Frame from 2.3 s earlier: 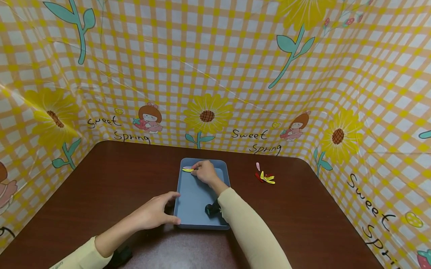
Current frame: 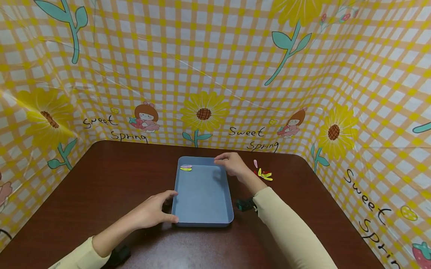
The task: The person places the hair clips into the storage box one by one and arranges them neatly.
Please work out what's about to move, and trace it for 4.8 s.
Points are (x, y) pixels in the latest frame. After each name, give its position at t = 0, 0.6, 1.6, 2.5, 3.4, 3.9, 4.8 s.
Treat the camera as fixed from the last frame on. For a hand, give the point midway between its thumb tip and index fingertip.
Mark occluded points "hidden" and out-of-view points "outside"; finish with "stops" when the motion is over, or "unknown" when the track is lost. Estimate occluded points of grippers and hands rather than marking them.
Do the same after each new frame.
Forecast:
right hand: (226, 161) (240, 162) (260, 165) (265, 169) (263, 173) (263, 175) (267, 178)

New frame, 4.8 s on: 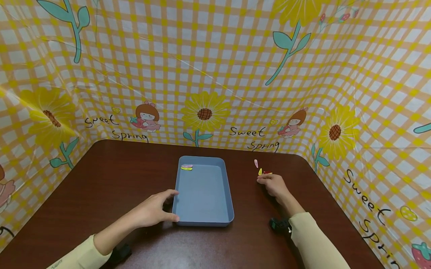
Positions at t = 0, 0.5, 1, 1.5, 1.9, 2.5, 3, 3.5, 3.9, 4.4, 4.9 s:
red hair clip: (258, 179) (258, 179) (258, 179) (258, 179) (258, 180) (258, 180) (258, 180) (258, 180) (257, 181) (256, 177) (249, 172)

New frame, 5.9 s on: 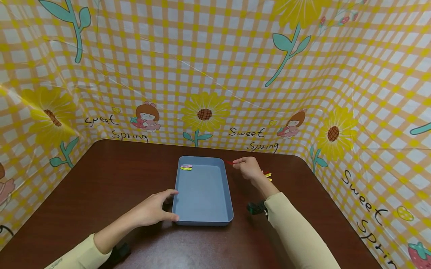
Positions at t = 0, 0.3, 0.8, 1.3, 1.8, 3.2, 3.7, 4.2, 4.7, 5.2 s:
red hair clip: (229, 163) (224, 161) (215, 160) (204, 160) (199, 163) (186, 168) stops
right hand: (244, 163) (239, 162) (230, 161) (219, 161) (214, 165) (203, 170) stops

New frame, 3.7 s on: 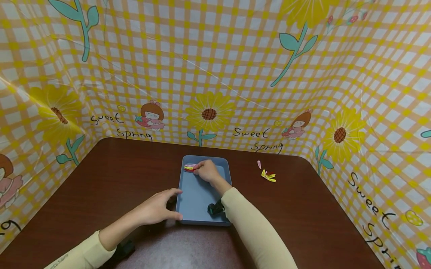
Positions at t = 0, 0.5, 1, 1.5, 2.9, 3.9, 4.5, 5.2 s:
right hand: (206, 170) (205, 170) (206, 170) (207, 169) (224, 164) (245, 161) (259, 163) (268, 167)

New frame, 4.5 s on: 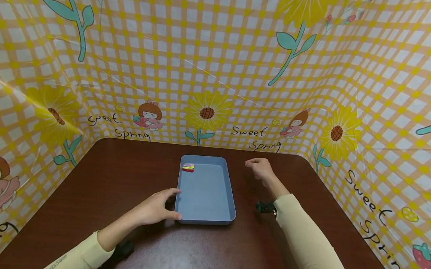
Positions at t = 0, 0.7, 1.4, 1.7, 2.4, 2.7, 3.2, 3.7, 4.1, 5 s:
right hand: (257, 162) (266, 166) (274, 169) (277, 170) (280, 172) (279, 172) (277, 172) (274, 174) (275, 174) (278, 172)

